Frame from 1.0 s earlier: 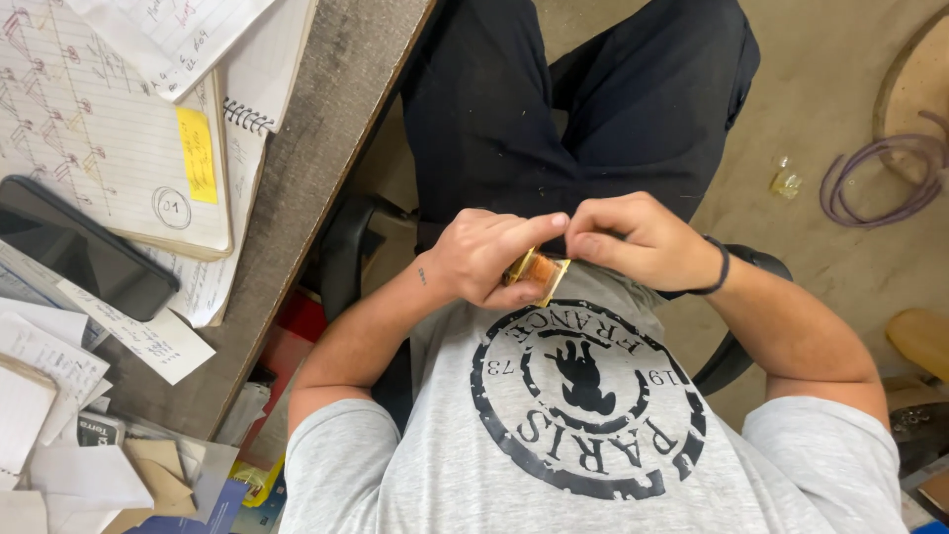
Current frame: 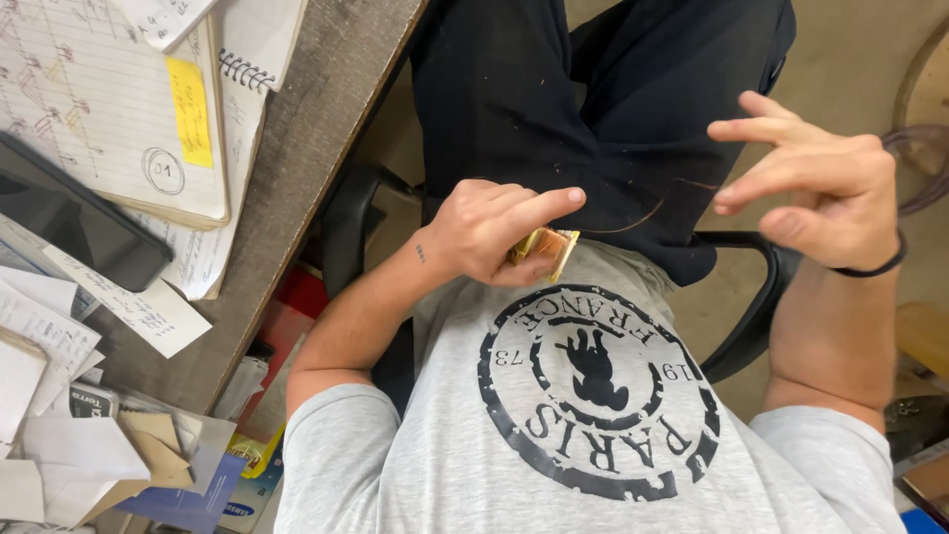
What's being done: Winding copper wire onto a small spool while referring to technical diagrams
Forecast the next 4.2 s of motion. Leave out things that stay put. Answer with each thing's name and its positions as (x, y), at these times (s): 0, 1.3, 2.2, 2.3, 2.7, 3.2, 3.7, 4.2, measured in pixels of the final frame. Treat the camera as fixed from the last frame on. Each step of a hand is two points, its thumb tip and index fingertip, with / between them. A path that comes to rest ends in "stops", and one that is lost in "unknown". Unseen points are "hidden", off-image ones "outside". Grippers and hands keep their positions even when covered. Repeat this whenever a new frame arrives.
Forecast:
small yellow spool wound with copper: (547, 249) (532, 215) (535, 216) (549, 236) (552, 220) (550, 251) (555, 252) (522, 220)
thin copper wire strand: (649, 215) hidden (593, 171) (609, 173) (689, 181) (649, 199) hidden hidden
left hand: (555, 246)/(575, 193) (518, 239)/(545, 153) (520, 238)/(546, 153) (539, 252)/(566, 173) (542, 248)/(569, 161) (540, 273)/(572, 202) (554, 270)/(579, 202) (512, 221)/(530, 154)
right hand: (734, 231)/(707, 193) (610, 265)/(626, 270) (635, 169)/(638, 168) (643, 153)/(644, 112) (605, 295)/(591, 306) (618, 209)/(592, 140) (610, 243)/(603, 169) (602, 256)/(605, 262)

